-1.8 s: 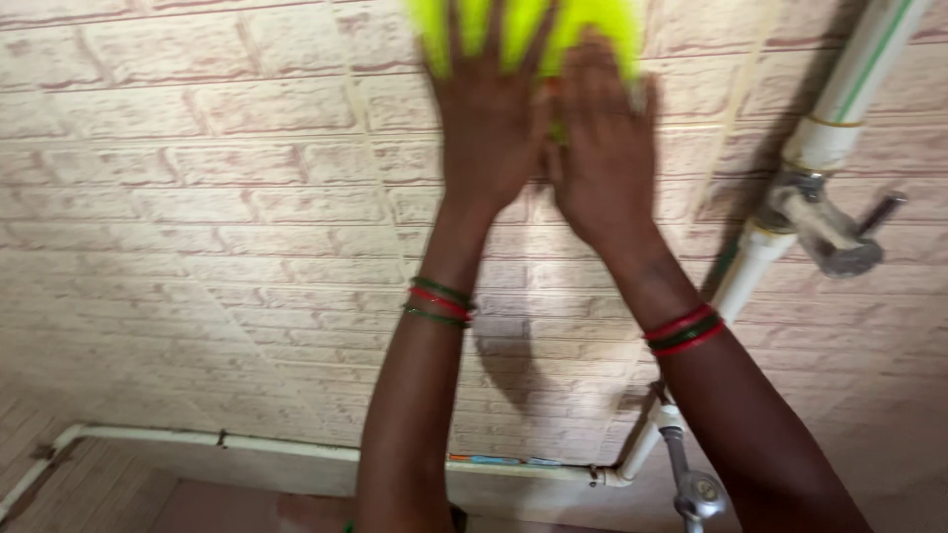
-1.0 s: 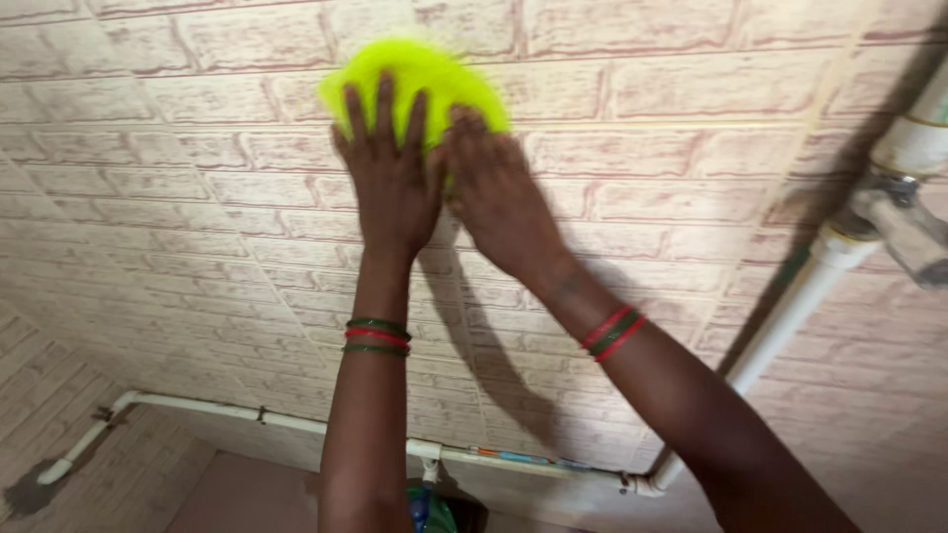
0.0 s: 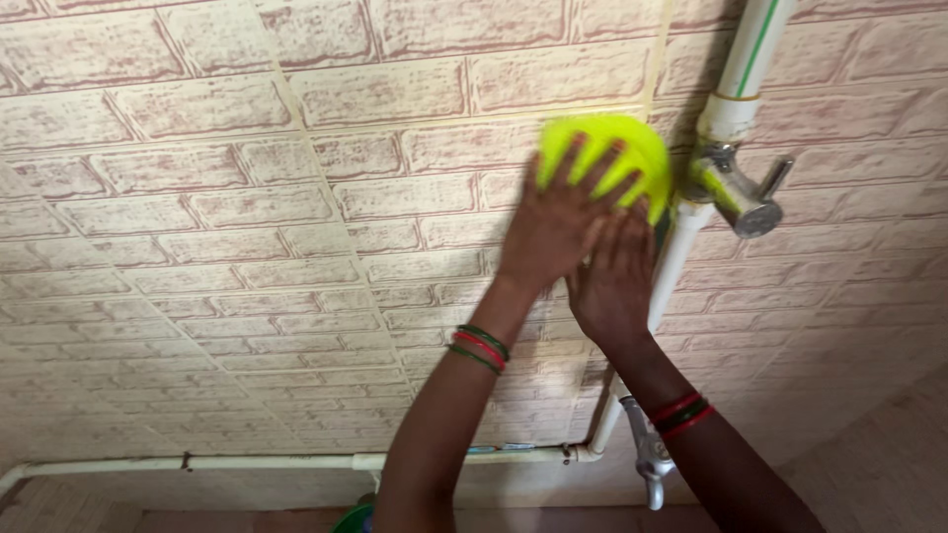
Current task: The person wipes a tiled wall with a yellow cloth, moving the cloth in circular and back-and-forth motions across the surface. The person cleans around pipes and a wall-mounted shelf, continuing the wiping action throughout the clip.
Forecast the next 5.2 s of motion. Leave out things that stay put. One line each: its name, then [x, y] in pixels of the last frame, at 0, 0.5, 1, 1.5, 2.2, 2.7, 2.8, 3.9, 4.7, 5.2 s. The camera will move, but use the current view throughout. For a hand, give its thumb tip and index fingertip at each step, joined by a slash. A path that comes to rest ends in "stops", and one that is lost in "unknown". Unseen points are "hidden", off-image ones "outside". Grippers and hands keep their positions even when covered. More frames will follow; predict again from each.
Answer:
neon yellow cloth: [604, 170] [451, 201] [195, 253] [424, 235] [470, 273] [237, 280] [221, 288] [593, 275] [469, 307] [386, 266]
left hand: [616, 217]/[641, 172] [463, 237]/[471, 196] [237, 274]/[191, 245] [450, 263]/[438, 229] [490, 302]/[488, 272] [275, 298]/[237, 278] [262, 303]/[221, 282] [589, 316]/[601, 280] [482, 338]/[464, 307] [404, 304]/[373, 267]
right hand: [565, 263]/[617, 212] [443, 289]/[472, 233] [263, 309]/[231, 271] [458, 308]/[457, 260] [482, 350]/[494, 298] [298, 332]/[272, 298] [284, 330]/[253, 300] [596, 327]/[619, 284] [485, 342]/[490, 309] [423, 314]/[409, 270]

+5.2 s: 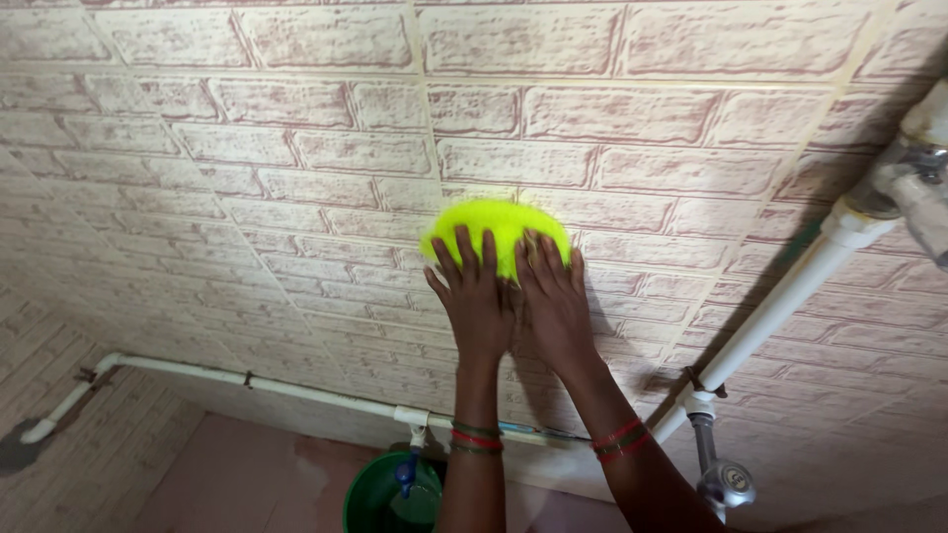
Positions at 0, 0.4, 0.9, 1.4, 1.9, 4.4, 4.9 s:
neon yellow cloth: [498, 240] [467, 320] [403, 238] [364, 216] [229, 133] [868, 75] [781, 237]
left hand: [507, 283]/[484, 238] [479, 347]/[450, 316] [421, 270]/[382, 235] [374, 251]/[339, 218] [259, 174]/[203, 133] [913, 25]/outside [837, 173]/[892, 103]
right hand: [528, 297]/[523, 249] [486, 358]/[478, 329] [433, 294]/[421, 254] [408, 261]/[375, 218] [274, 186]/[235, 135] outside [795, 211]/[848, 164]

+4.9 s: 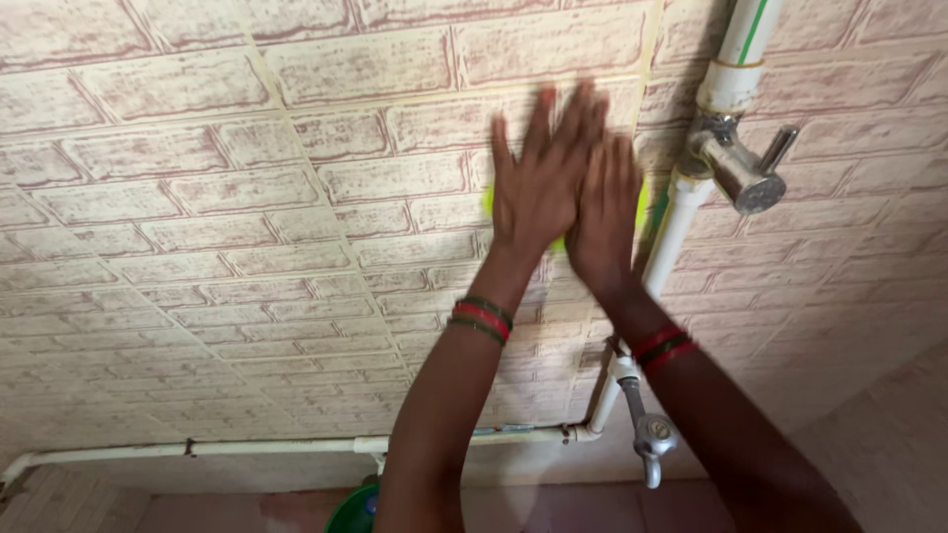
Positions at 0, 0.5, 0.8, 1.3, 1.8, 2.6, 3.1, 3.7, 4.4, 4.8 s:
neon yellow cloth: [567, 204] [591, 225] [565, 302] [572, 266] [537, 229] [429, 247] [375, 301] [332, 302] [303, 314] [192, 156]
left hand: [588, 146]/[600, 86] [603, 214]/[622, 177] [568, 288]/[571, 258] [562, 299]/[570, 268] [525, 278]/[526, 235] [427, 286]/[407, 244] [372, 327]/[347, 293] [353, 325]/[312, 292] [323, 334]/[283, 309] [213, 213]/[158, 156]
right hand: [580, 182]/[595, 137] [599, 222]/[624, 186] [566, 329]/[581, 294] [573, 296]/[584, 263] [543, 270]/[551, 232] [445, 289]/[435, 249] [398, 334]/[368, 300] [361, 318]/[316, 295] [339, 331]/[288, 313] [251, 207]/[181, 170]

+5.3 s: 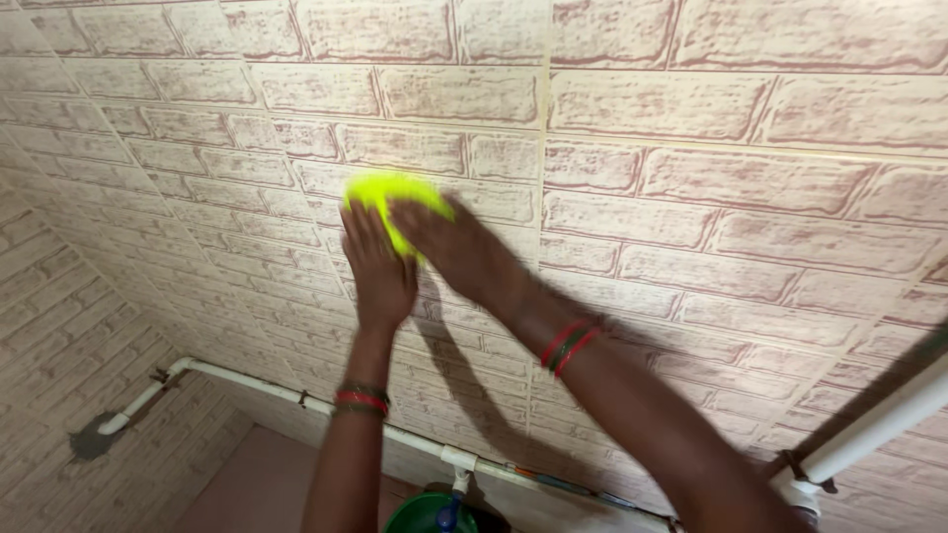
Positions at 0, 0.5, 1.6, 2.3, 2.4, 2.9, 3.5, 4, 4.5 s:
neon yellow cloth: [397, 209] [453, 248] [750, 54] outside [920, 310] [806, 421] [654, 394] [659, 267] [621, 266]
left hand: [417, 251]/[373, 210] [469, 280]/[429, 242] [737, 115]/[741, 5] [936, 296]/outside [869, 350]/[940, 308] [776, 443]/[811, 415] [649, 419]/[621, 380] [646, 320]/[640, 267] [624, 312]/[592, 264]
right hand: [432, 251]/[400, 216] [485, 279]/[451, 248] [745, 131]/[804, 17] outside [884, 361]/outside [788, 453]/[853, 433] [659, 432]/[665, 395] [670, 329]/[683, 274] [639, 315]/[630, 263]

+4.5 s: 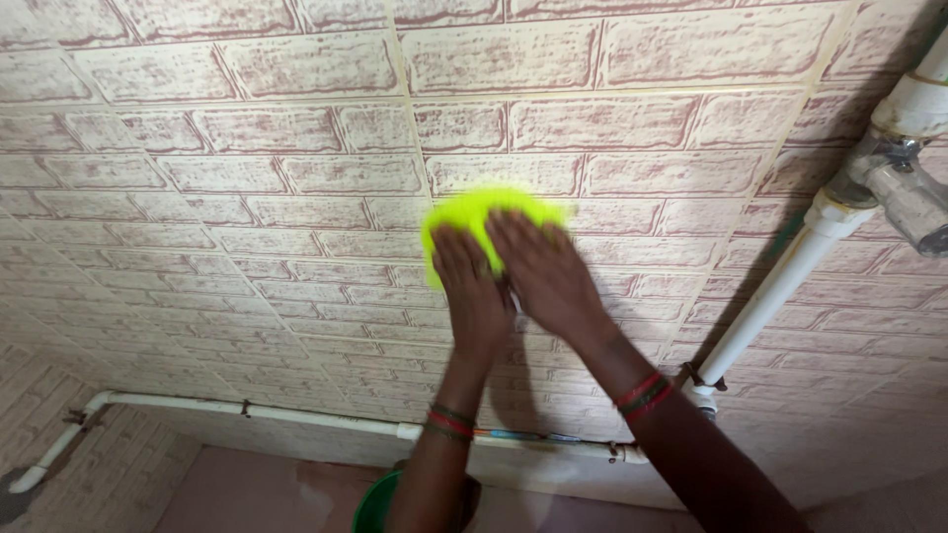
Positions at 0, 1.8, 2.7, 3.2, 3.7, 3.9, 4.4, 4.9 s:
neon yellow cloth: [492, 231] [789, 120] [724, 67] [599, 242] [532, 65] [514, 216] [406, 51] [403, 233]
left hand: [504, 274]/[466, 233] [844, 86]/outside unknown
right hand: [514, 274]/[496, 226] [889, 109]/[921, 37] [764, 5]/outside [577, 239]/[599, 171] [500, 59]/outside [472, 207]/[452, 152] unknown

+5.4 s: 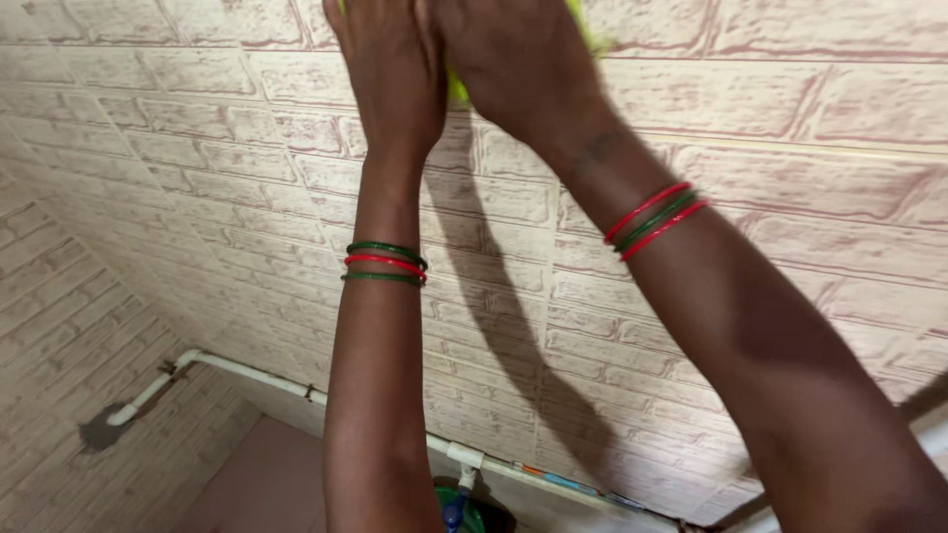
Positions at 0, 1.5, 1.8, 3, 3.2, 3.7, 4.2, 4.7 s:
neon yellow cloth: [481, 37] [928, 241] [654, 216] [581, 266] [770, 313] [784, 400] [652, 254] [557, 359]
right hand: [451, 40]/[439, 9] [887, 293]/outside [644, 253]/[655, 214] [597, 317]/[581, 282] [758, 347]/[787, 302] [778, 433]/[810, 404] [667, 308]/[662, 256] [563, 398]/[543, 359]

